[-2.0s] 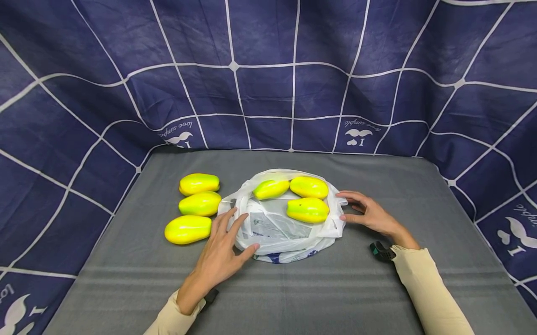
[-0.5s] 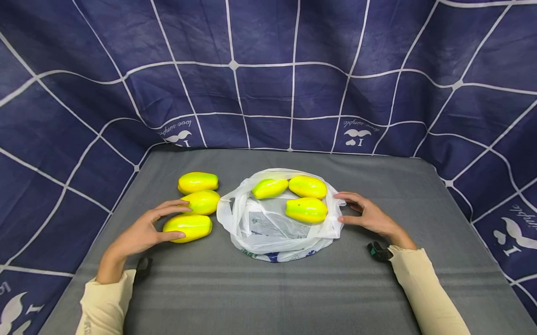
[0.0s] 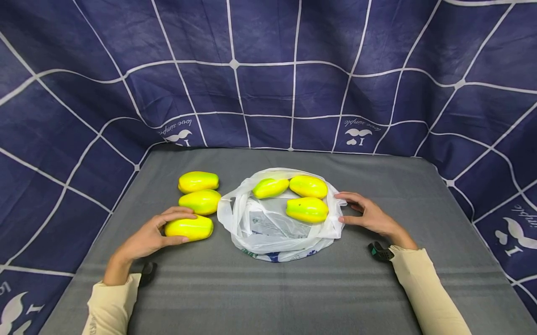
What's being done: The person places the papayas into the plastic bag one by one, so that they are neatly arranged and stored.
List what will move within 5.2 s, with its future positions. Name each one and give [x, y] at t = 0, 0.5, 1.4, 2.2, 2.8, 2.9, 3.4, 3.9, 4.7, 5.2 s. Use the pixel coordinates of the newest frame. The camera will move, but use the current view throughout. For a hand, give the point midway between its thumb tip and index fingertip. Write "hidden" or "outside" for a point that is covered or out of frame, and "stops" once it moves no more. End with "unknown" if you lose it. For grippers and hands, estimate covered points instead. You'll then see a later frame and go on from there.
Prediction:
yellow papaya: [189, 228] [190, 230] [193, 220] [244, 209] [269, 219] [271, 220] [281, 225] [285, 232] [295, 232] [300, 232]
left hand: [185, 232] [188, 233] [190, 223] [245, 210] [274, 217] [277, 218] [285, 222] [285, 231] [290, 230] [294, 232]

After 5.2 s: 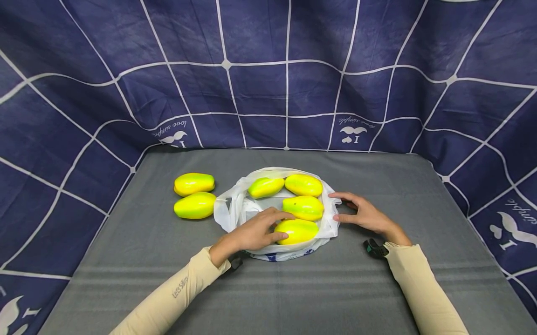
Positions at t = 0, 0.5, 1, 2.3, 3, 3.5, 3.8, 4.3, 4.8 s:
left hand: [289, 231] [289, 230] [279, 219] [197, 202] [198, 205] [201, 211] [202, 212] [202, 213] [201, 206]

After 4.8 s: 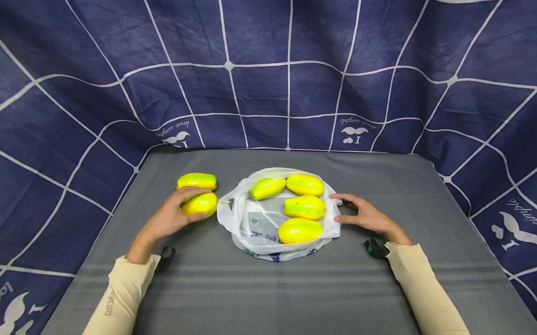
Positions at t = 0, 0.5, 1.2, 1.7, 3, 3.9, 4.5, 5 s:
yellow papaya: [199, 206] [203, 195] [219, 191] [236, 190] [269, 202] stops
left hand: [203, 205] [208, 195] [224, 191] [243, 191] [277, 203] stops

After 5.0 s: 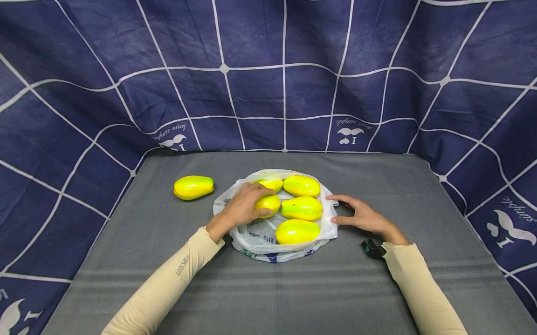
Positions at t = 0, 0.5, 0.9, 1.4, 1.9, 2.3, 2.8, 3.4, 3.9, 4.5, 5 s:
yellow papaya: [193, 188] [193, 188] [193, 188] [193, 188] [193, 188] [193, 188] [197, 188] [198, 189] [198, 190] [201, 182] [218, 179]
left hand: [271, 204] [273, 205] [272, 206] [254, 198] [225, 188] [211, 185] [199, 185] [201, 187] [201, 188] [205, 180] [223, 177]

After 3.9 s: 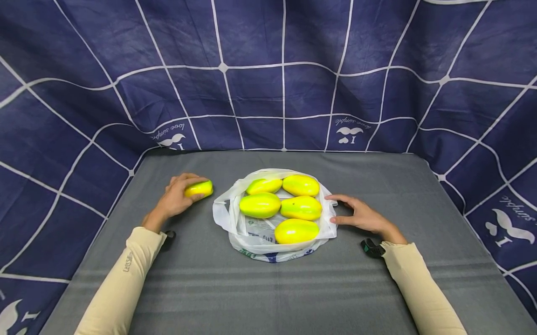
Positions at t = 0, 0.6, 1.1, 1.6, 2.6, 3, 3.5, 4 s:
yellow papaya: [196, 190] [200, 181] [217, 178] [234, 186] [261, 218] [258, 229] [256, 229] [253, 231]
left hand: [200, 188] [204, 179] [222, 177] [241, 186] [267, 218] [265, 229] [263, 230] [261, 235]

